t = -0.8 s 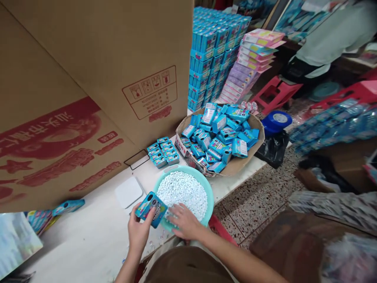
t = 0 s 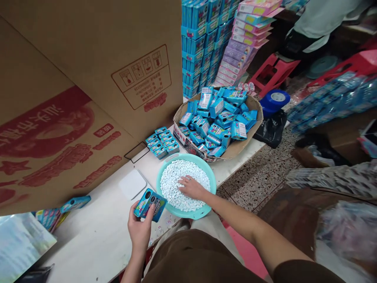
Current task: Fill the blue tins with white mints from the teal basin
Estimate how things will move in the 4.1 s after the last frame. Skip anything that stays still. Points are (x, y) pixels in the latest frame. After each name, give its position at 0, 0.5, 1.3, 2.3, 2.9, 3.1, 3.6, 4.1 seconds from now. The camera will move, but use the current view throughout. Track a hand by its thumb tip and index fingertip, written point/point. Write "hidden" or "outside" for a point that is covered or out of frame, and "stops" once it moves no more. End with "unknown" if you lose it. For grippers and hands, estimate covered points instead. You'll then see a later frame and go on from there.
blue mint tin: (150, 205) (155, 199) (174, 197) (182, 193) (182, 191) (182, 192) stops
handful of white mints: hidden hidden (193, 180) (194, 183) (193, 183) (192, 183) (191, 181) (193, 189)
left hand: (154, 204)/(143, 201) (158, 199)/(148, 195) (176, 201)/(172, 192) (185, 198)/(181, 188) (184, 196)/(182, 185) (186, 194)/(182, 185) stops
right hand: (183, 193)/(179, 191) (180, 182)/(182, 170) (193, 168)/(193, 173) (198, 170)/(192, 174) (198, 170)/(191, 176) (199, 170)/(191, 176) (197, 168)/(189, 174) (198, 175)/(188, 183)

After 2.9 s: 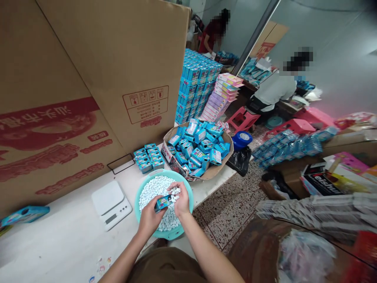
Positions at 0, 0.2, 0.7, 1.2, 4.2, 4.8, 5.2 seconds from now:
blue mint tin: (163, 203) (163, 203) (165, 202) (166, 204) hidden (159, 193) (165, 205)

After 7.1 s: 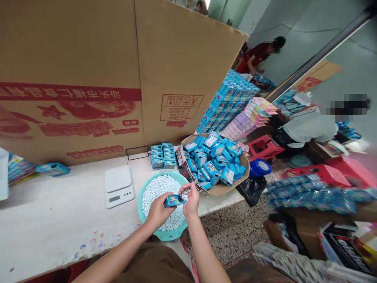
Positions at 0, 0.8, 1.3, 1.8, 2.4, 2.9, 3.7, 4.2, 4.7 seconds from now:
blue mint tin: (174, 200) (175, 201) (172, 200) (160, 199) (162, 196) (166, 204) stops
handful of white mints: hidden hidden hidden hidden hidden (183, 192) (180, 196) (177, 202) hidden
left hand: (174, 207)/(175, 195) (176, 207)/(176, 195) (174, 207)/(172, 196) (163, 204)/(161, 194) (165, 200)/(160, 191) (165, 209)/(165, 198) (167, 210)/(166, 197) (167, 210)/(167, 197) (170, 210)/(169, 199)
right hand: (193, 182)/(185, 189) (194, 183)/(185, 189) (190, 183)/(181, 189) (176, 194)/(176, 194) (173, 194)/(176, 201) (186, 183)/(185, 185) (185, 184)/(180, 192) (186, 186)/(178, 195) (194, 187)/(181, 188)

